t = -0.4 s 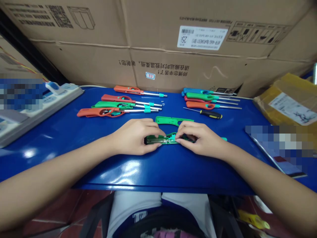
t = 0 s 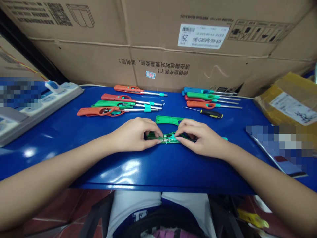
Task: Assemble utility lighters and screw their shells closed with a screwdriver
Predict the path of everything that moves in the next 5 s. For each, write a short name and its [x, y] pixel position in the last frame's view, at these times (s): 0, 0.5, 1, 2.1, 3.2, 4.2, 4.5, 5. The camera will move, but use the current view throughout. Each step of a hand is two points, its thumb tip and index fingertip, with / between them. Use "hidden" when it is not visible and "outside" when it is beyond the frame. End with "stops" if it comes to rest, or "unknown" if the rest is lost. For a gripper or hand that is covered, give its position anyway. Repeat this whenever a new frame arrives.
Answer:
green utility lighter body: [170, 139] [168, 138] [175, 137] stops
left hand: [159, 142]/[163, 139] [164, 139]/[163, 136] [160, 137]/[169, 134] [164, 142]/[176, 141] [162, 141]/[177, 141] [162, 142]/[177, 141] [161, 142]/[174, 140] [163, 141]/[174, 139]
right hand: [179, 139]/[175, 139] [178, 150]/[166, 140] [189, 132]/[180, 129] [183, 142]/[178, 139] [186, 138]/[184, 139] [184, 139]/[187, 139] [187, 138]/[186, 140] [187, 136]/[186, 137]

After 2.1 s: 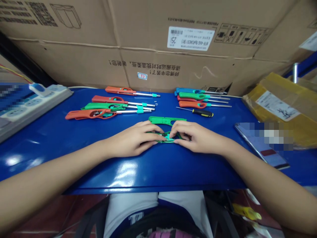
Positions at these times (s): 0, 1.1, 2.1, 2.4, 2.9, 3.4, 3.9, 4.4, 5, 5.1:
green lighter shell cover: [167, 120] [167, 120] [167, 120] [167, 120] [167, 120] [170, 119] [164, 133] [163, 134] [162, 136] [162, 137]
left hand: [156, 142]/[168, 141] [154, 142]/[169, 141] [154, 143]/[170, 141] [153, 143]/[166, 140] [155, 142]/[166, 139] [152, 127]/[158, 121] [152, 139]/[156, 131] [152, 141]/[156, 133] stops
right hand: [175, 142]/[170, 140] [178, 137]/[176, 139] [176, 139]/[179, 138] [179, 138]/[179, 139] [179, 136]/[178, 137] [179, 124]/[180, 125] [173, 128]/[171, 125] [172, 139]/[165, 127] [172, 140]/[163, 131] [172, 141]/[163, 132]

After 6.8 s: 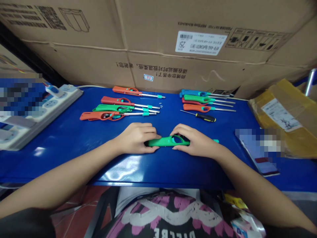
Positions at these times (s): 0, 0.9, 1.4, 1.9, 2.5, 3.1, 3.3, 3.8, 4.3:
green utility lighter body: [167, 143] [169, 139] [171, 137] [172, 134] [170, 130] [169, 136] [171, 138] [157, 117] [152, 115]
green lighter shell cover: [166, 141] [168, 137] [170, 135] [171, 132] [169, 128] [169, 134] [170, 136] [156, 115] [151, 114]
left hand: [159, 146]/[161, 140] [157, 141]/[158, 137] [163, 140]/[164, 134] [159, 136]/[163, 131] [159, 120]/[160, 118] [165, 142]/[169, 133] [166, 144]/[171, 135] [147, 112]/[146, 115] [138, 106]/[137, 112]
right hand: [174, 149]/[171, 139] [175, 141]/[169, 134] [175, 139]/[173, 137] [180, 137]/[179, 133] [178, 138]/[175, 126] [179, 138]/[171, 133] [177, 141]/[170, 133] [189, 128]/[188, 112] [200, 120]/[198, 117]

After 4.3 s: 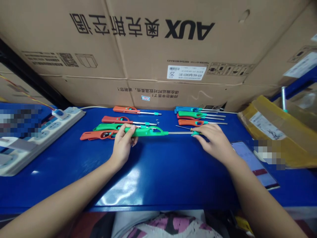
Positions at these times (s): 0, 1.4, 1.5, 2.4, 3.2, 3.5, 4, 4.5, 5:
green utility lighter body: [150, 132] [162, 149] [162, 149] [170, 148] [175, 153] [175, 155] [177, 157] stops
green lighter shell cover: [149, 132] [161, 148] [161, 148] [169, 147] [175, 153] [174, 154] [176, 156] stops
black and yellow screwdriver: [196, 131] [196, 131] [196, 131] [196, 131] [184, 131] [179, 131] [185, 125] [186, 130] [182, 133]
left hand: [136, 126]/[135, 130] [160, 147]/[159, 148] [160, 147]/[160, 149] [157, 153]/[160, 145] [164, 162]/[165, 151] [162, 161]/[166, 151] [163, 166]/[167, 154] [163, 156]/[163, 146] [161, 154]/[163, 152]
right hand: [194, 135]/[192, 132] [179, 151]/[176, 152] [178, 152]/[176, 152] [183, 148]/[184, 143] [183, 134]/[183, 131] [180, 135]/[177, 130] [189, 124]/[188, 122] [194, 119]/[188, 123] [190, 122]/[185, 126]

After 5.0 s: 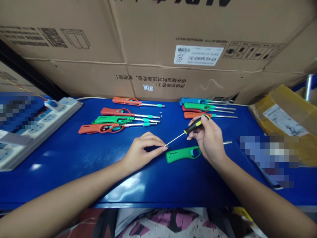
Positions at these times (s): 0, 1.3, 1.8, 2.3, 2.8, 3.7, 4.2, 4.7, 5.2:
green utility lighter body: [185, 154] [185, 154] [183, 156] [181, 157] [176, 157] [181, 157] [183, 156] [180, 157] [183, 156]
green lighter shell cover: [184, 153] [184, 153] [182, 155] [180, 156] [175, 157] [180, 156] [182, 156] [179, 156] [182, 156]
black and yellow screwdriver: [191, 128] [191, 144] [190, 145] [185, 147] [180, 156] [191, 150] [185, 154] [186, 150] [185, 153]
left hand: [167, 150]/[169, 148] [173, 168]/[175, 148] [173, 169]/[177, 152] [173, 167]/[176, 153] stops
right hand: [202, 115]/[194, 120] [196, 137]/[194, 133] [189, 143]/[189, 138] [182, 149]/[184, 128] [177, 155]/[173, 138] [188, 148]/[182, 134] [193, 153]/[181, 132] [183, 148]/[179, 136] [188, 153]/[175, 136]

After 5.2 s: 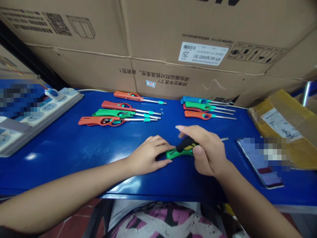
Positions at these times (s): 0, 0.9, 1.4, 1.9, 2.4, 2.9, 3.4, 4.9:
green utility lighter body: [181, 153] [172, 154] [179, 153] [173, 153] [172, 154] [172, 153] [172, 152] [171, 155]
green lighter shell cover: [180, 152] [171, 153] [178, 153] [172, 153] stops
black and yellow screwdriver: [187, 144] [183, 149] [184, 144] [182, 146] [182, 149] [181, 149] [182, 149] [178, 154]
right hand: [188, 147]/[176, 130] [178, 154]/[172, 137] [182, 148]/[174, 130] [182, 151]/[174, 137] [184, 155]/[172, 137] [187, 153]/[170, 137] [179, 155]/[175, 142] [179, 158]/[170, 150]

